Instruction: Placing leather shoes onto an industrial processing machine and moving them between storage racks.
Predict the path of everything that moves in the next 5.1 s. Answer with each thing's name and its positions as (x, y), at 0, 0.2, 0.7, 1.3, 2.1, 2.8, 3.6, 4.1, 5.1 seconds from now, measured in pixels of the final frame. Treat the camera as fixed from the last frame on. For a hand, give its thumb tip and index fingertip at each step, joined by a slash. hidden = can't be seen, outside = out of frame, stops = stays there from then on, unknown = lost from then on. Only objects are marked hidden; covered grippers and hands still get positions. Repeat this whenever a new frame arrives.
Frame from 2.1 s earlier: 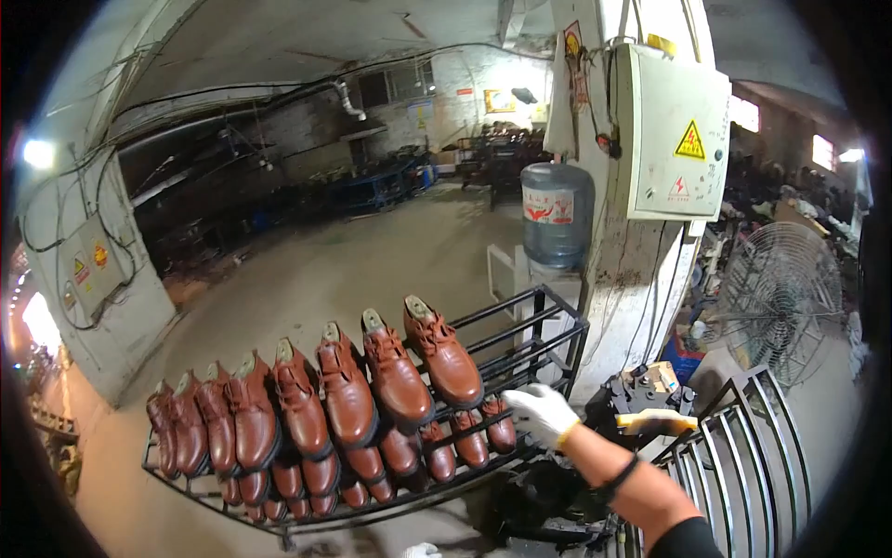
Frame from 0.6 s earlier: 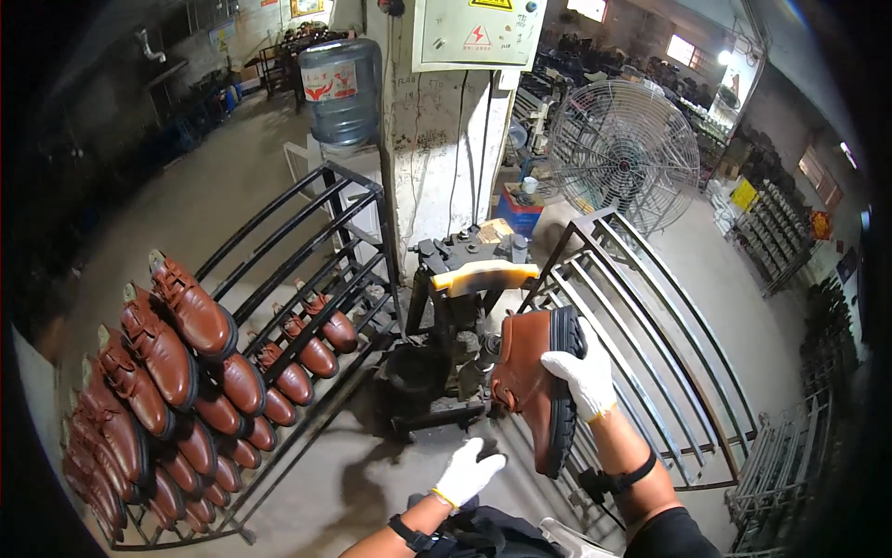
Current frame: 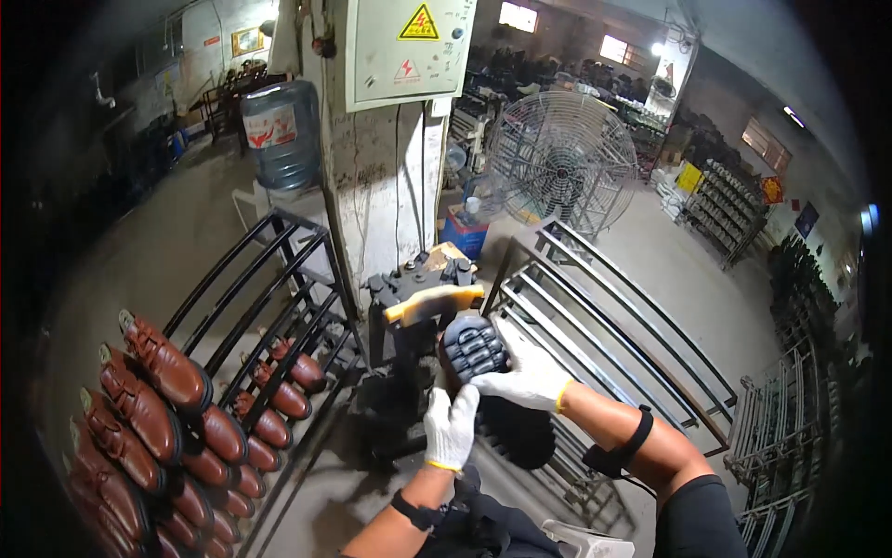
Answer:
brown leather shoe: (488, 379) (489, 398) (462, 407) (461, 396) (504, 459) (424, 547) (219, 324) (218, 287) (218, 287)
green plastic shoe last: hidden hidden hidden hidden (408, 371) (408, 371) (461, 351) (508, 354) hidden
left hand: (455, 387)/(455, 371) (467, 392)/(456, 367) (442, 426)/(444, 420) (476, 441)/(470, 422) (542, 477)/(545, 462) outside/(376, 527) (191, 280)/(178, 288) (500, 444)/(496, 434) (164, 361)/(122, 368)
right hand: (475, 380)/(499, 324) (478, 389)/(471, 378) (471, 414)/(465, 400) (481, 427)/(474, 423) (492, 492)/(486, 451) outside/(434, 500) (390, 410)/(412, 401) (508, 367)/(510, 325) unknown

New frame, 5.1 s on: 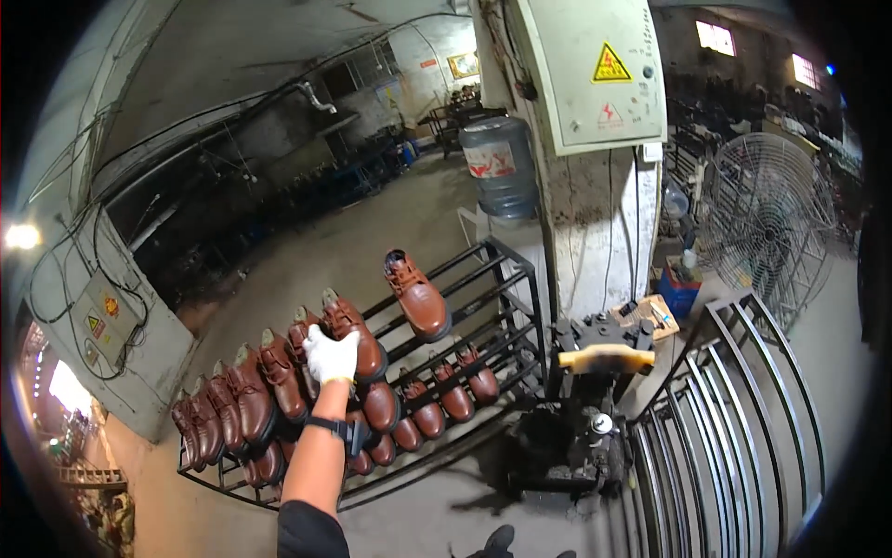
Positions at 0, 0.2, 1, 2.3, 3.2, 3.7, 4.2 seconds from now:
brown leather shoe: (357, 339) (358, 335) (609, 491) (610, 456) (626, 454) (619, 469) outside
green plastic shoe last: (330, 299) (332, 298) hidden hidden hidden hidden (609, 487)
left hand: (355, 335)/(315, 327) (368, 317)/(328, 323) (574, 530)/(576, 518) (595, 473)/(586, 438) (614, 505)/(597, 482) (630, 503)/(593, 465) outside

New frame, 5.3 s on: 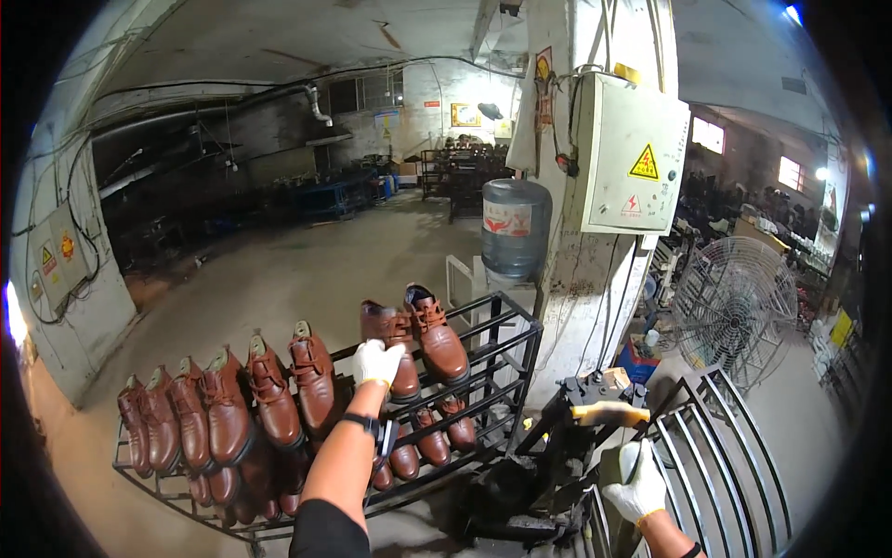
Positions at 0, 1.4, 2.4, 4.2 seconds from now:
brown leather shoe: (315, 384) (648, 545) (645, 478) (627, 507)
left hand: (403, 343)/(383, 350) (629, 541)/(633, 526) (599, 486)/(603, 487) (611, 523)/(606, 492)
right hand: (612, 489)/(653, 444) outside (622, 477)/(661, 432) (623, 529)/(622, 520)

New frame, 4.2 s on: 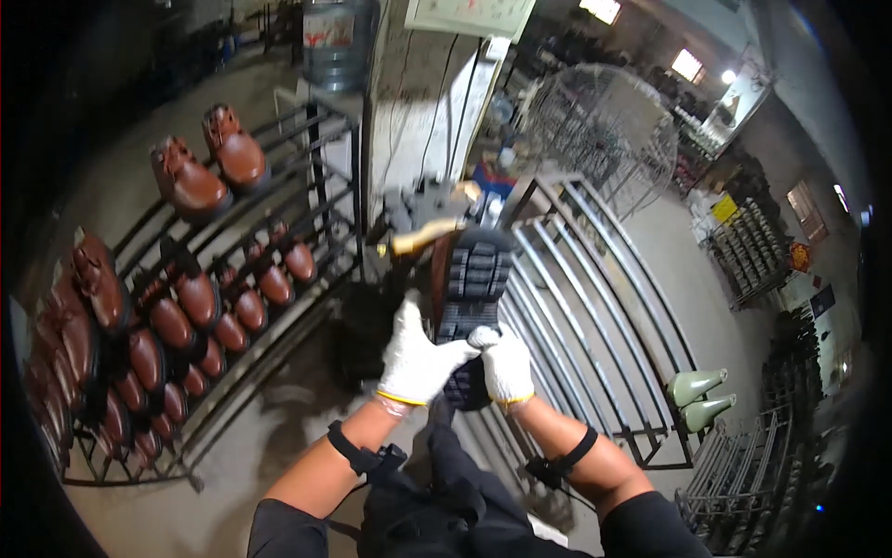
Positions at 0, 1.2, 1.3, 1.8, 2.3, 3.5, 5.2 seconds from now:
brown leather shoe: (470, 310) (378, 446) (333, 434) (121, 227) (151, 237) stops
green plastic shoe last: hidden (455, 308) (455, 308) (459, 305) (533, 290) hidden hidden
black metal shoe rack: (202, 300) (202, 300) (202, 300) (202, 300) (202, 300) (202, 300) (198, 341)
left hand: (458, 333)/(439, 293) (337, 466)/(307, 426) (297, 437)/(290, 440) (131, 203)/(110, 209) (496, 352)/(497, 324) (156, 432)/(150, 416) (189, 509)/(183, 494)
right hand: (480, 341)/(475, 329) (389, 436)/(366, 395) (343, 413)/(333, 370) (430, 282)/(475, 220) (527, 294)/(561, 262) (342, 293)/(340, 281) (206, 251)/(210, 251)

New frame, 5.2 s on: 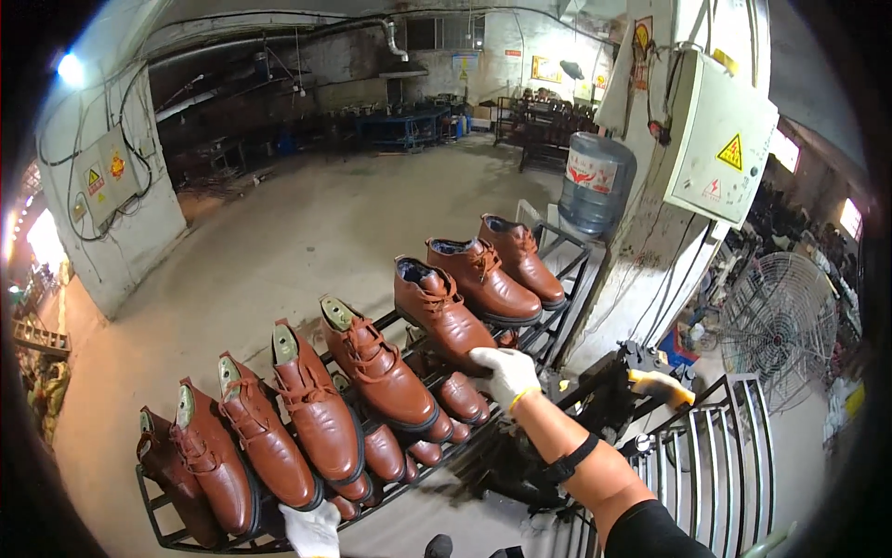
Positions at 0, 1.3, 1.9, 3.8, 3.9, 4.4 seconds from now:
brown leather shoe: (379, 371) (589, 499) (647, 520) (693, 443) (701, 437) (672, 478)
green plastic shoe last: (336, 312) (567, 459) (647, 476) hidden hidden hidden
left hand: (306, 509)/(310, 496) (548, 519)/(551, 505) (611, 506)/(616, 492) (646, 479)/(643, 446) (643, 484)/(638, 455) (632, 503)/(626, 472)
right hand: (481, 351)/(478, 349) (603, 493)/(604, 476) (664, 507)/(655, 500) (659, 466)/(658, 450) (664, 467)/(662, 449) (647, 493)/(647, 476)

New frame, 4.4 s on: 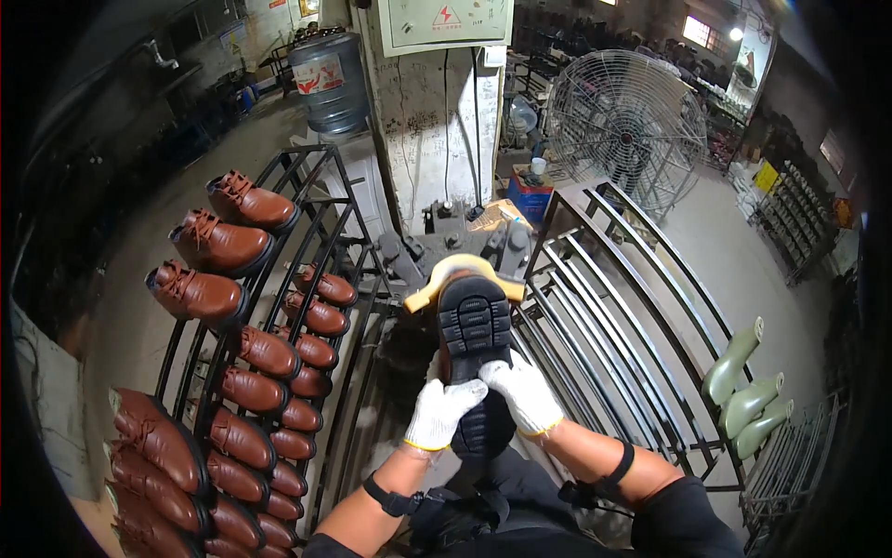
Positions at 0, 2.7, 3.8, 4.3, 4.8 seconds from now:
brown leather shoe: (475, 356) (174, 347) stops
brown leather shoe: (160, 441) (234, 433) (524, 350) (476, 293) (475, 350)
green plastic shoe last: hidden (542, 345) (715, 337) stops
left hand: (481, 388)/(461, 352) (300, 412)/(308, 391) (486, 418)/(481, 413) (415, 399)/(415, 392) (444, 353)/(446, 332)
right hand: (484, 372)/(482, 348) (543, 371)/(535, 366) (521, 338)/(551, 282) (463, 305)/(482, 237) (467, 344)/(468, 330)

